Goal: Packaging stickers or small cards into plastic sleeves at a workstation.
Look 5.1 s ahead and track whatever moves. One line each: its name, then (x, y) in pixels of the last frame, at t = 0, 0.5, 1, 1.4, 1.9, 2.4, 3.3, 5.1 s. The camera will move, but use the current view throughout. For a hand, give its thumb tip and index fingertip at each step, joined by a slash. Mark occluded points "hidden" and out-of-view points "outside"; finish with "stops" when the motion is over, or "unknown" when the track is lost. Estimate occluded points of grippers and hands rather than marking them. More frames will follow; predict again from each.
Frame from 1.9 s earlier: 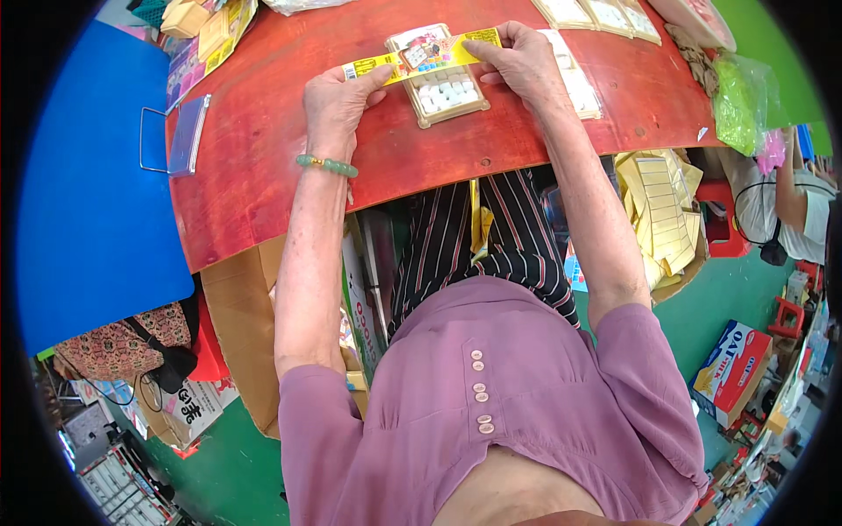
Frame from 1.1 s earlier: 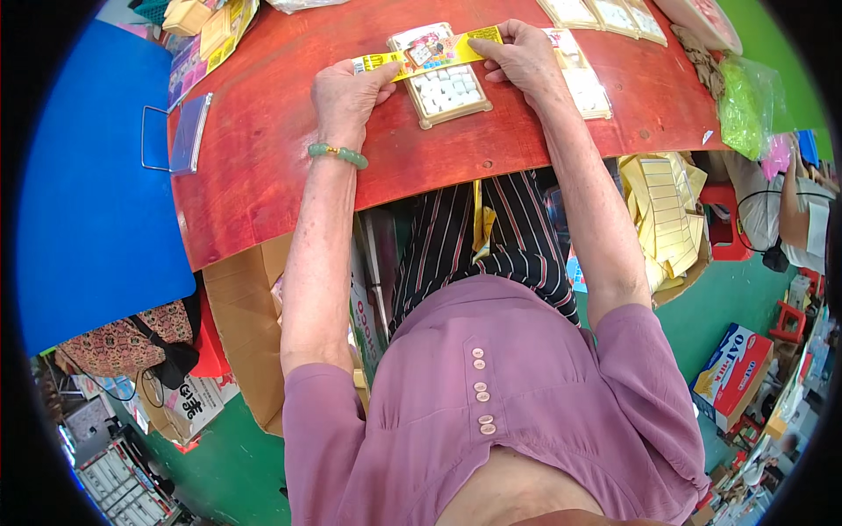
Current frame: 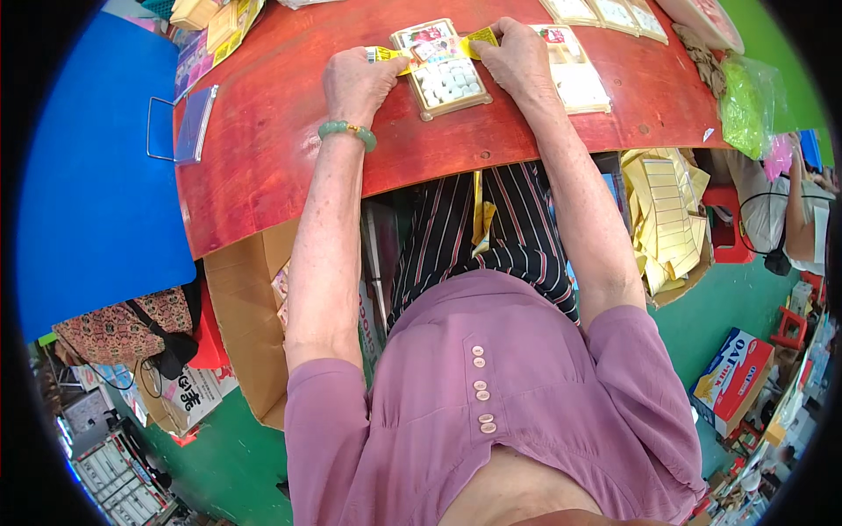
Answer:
beige plastic candy box: (441, 68) (441, 68) (441, 68) (441, 68) (441, 68) (438, 70) (449, 69) (443, 107)
yellow printed label strip: (434, 51) (436, 51) (436, 52) (427, 55) (437, 53) (439, 54) (442, 53) (439, 102)
left hand: (402, 61)/(386, 67) (415, 61)/(380, 74) (417, 58)/(384, 73) (417, 61)/(385, 72) (418, 60)/(384, 69) (420, 55)/(405, 68) (420, 56)/(410, 58) (426, 119)/(408, 126)
right hand: (472, 40)/(488, 36) (477, 41)/(493, 36) (475, 44)/(501, 41) (444, 60)/(455, 23) (452, 72)/(459, 38) (456, 73)/(482, 65) (456, 68)/(487, 74) (464, 83)/(466, 76)

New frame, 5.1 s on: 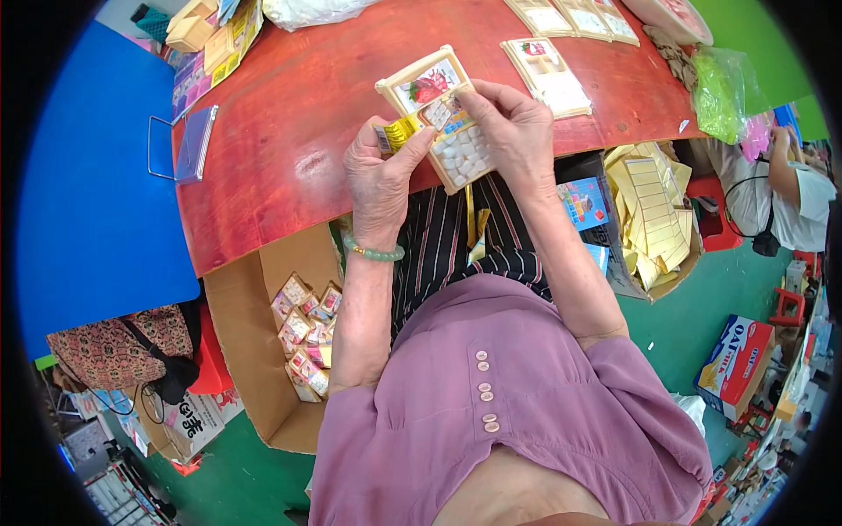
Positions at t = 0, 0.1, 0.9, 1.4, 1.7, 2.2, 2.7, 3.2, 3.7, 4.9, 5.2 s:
beige plastic candy box: (441, 118) (448, 120) (491, 188) (522, 312) (527, 328) (528, 335) (538, 335) (540, 280) (471, 221) (314, 298) (282, 334)
yellow printed label strip: (438, 113) (443, 115) (487, 207) (501, 304) (508, 314) (510, 320) (520, 330) (521, 289) (472, 232) (320, 301) (283, 333)
left hand: (427, 129)/(411, 136) (432, 132)/(415, 137) (459, 211)/(458, 191) (483, 334)/(497, 309) (487, 346)/(503, 321) (502, 345)/(522, 293) (508, 350)/(533, 294) (508, 308)/(518, 253) (473, 227)/(469, 211) (312, 301)/(307, 291) (278, 328)/(275, 324)
right hand: (460, 96)/(460, 89) (467, 98)/(463, 91) (511, 192)/(493, 169) (533, 310)/(519, 293) (549, 322)/(527, 313) (540, 317)/(529, 318) (547, 320)/(537, 322) (551, 282)/(541, 274) (481, 222)/(478, 210) (461, 263)/(455, 246) (470, 204)/(492, 173)

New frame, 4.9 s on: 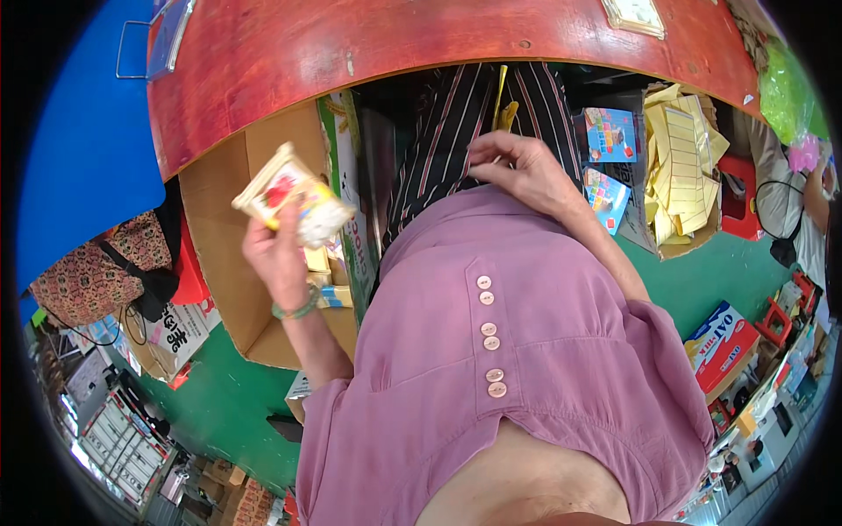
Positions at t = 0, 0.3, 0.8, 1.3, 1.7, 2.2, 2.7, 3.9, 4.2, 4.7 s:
beige plastic candy box: (295, 199) (262, 237) (305, 134) stops
yellow printed label strip: (303, 201) (265, 236) hidden hidden hidden hidden hidden hidden hidden hidden
pale yellow sticker backing sheet: (505, 112) (505, 112) (486, 91) (481, 109) (477, 115) (479, 133) (480, 133) (500, 113) (493, 112) (488, 112)
left hand: (293, 202)/(288, 189) (259, 230)/(257, 226) (343, 171)/(327, 150) (436, 134)/(433, 127) (425, 146)/(428, 138) (439, 153)/(438, 130) (453, 158)/(446, 144) (463, 161)/(464, 162) (451, 164)/(453, 163) (439, 159)/(444, 160)
right hand: (478, 169)/(473, 149) (496, 105)/(526, 76) (479, 112)/(481, 88) (453, 167)/(445, 155) (454, 181)/(456, 159) (466, 152)/(458, 116) (465, 148)/(464, 130) (474, 159)/(471, 148) (462, 163)/(459, 154) (453, 159)/(449, 147)

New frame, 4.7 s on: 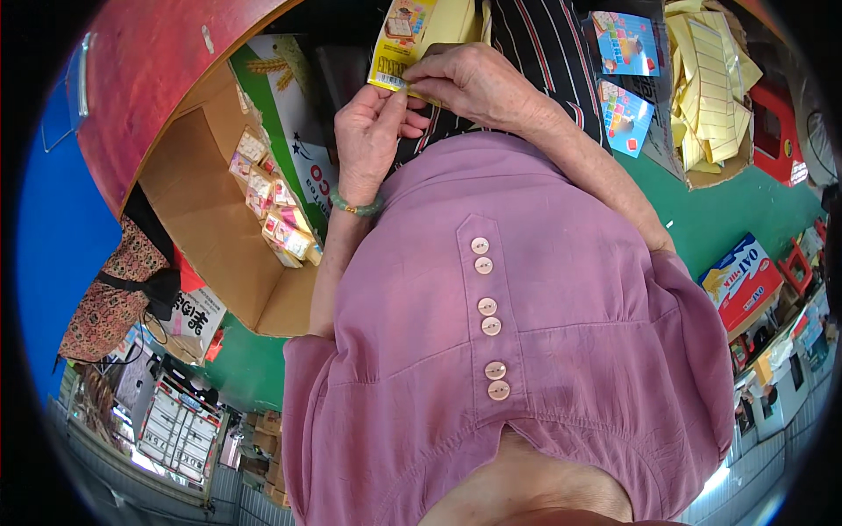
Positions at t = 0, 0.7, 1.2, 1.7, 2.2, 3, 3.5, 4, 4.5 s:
right hand: (419, 88)/(413, 73) (422, 90)/(415, 84) (428, 93)/(427, 90) (425, 93)/(418, 87) (431, 98)/(419, 85) (435, 99)/(418, 87) (434, 92)/(421, 80) (421, 84)/(417, 75) (418, 85)/(415, 73)

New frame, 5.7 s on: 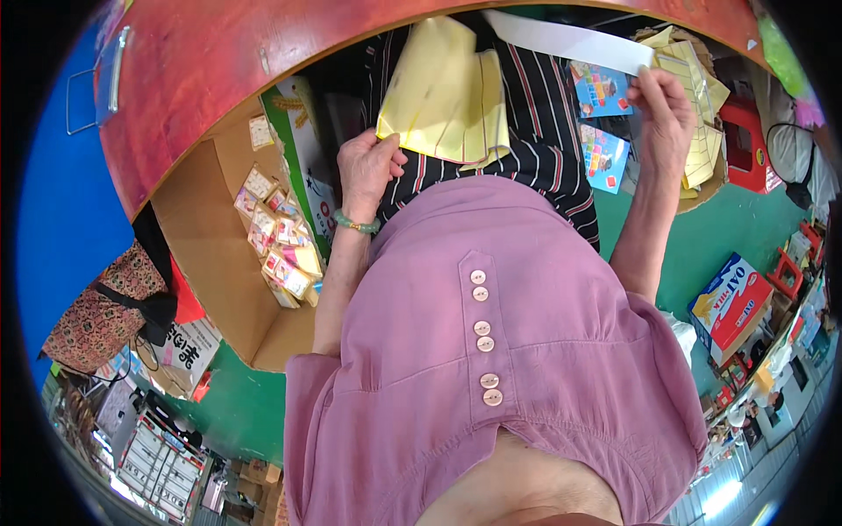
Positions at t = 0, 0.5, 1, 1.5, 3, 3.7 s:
yellow printed label strip: (568, 42) (690, 77) (530, 73) (429, 99) (204, 76) outside
pale yellow sticker backing sheet: (443, 95) (448, 92) (457, 68) stops
left hand: (393, 134)/(399, 142) (416, 125)/(416, 135) (487, 126)/(485, 134) (398, 140)/(389, 161) (83, 209)/(107, 209) (237, 19)/(246, 46)
right hand: (645, 77)/(641, 72) (718, 116)/(713, 111) (568, 112)/(582, 114) (440, 175)/(454, 164) outside outside

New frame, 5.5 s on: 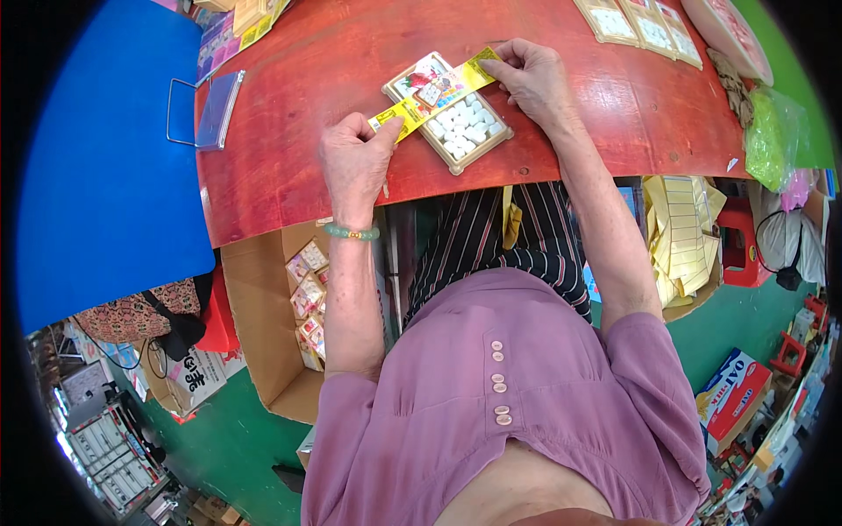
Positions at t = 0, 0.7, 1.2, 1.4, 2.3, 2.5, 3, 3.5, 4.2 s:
beige plastic candy box: (447, 112) (447, 112) (447, 112) (447, 112) (451, 115) (453, 120) (473, 180) (479, 188) (493, 201)
yellow printed label strip: (437, 95) (444, 96) (447, 94) (448, 92) (451, 92) (455, 97) (476, 153) (486, 165) (498, 186)
left hand: (394, 120)/(377, 147) (408, 115)/(379, 147) (433, 114)/(383, 148) (434, 116)/(388, 145) (439, 117)/(397, 132) (440, 123)/(398, 133) (454, 167)/(405, 175) (459, 173)/(399, 177) (461, 197)/(413, 193)
right hand: (482, 60)/(488, 60) (483, 65)/(495, 54) (476, 71)/(495, 52) (480, 71)/(501, 49) (472, 80)/(534, 26) (476, 85)/(533, 30) (507, 148)/(569, 94) (519, 195)/(509, 187) (525, 205)/(514, 179)

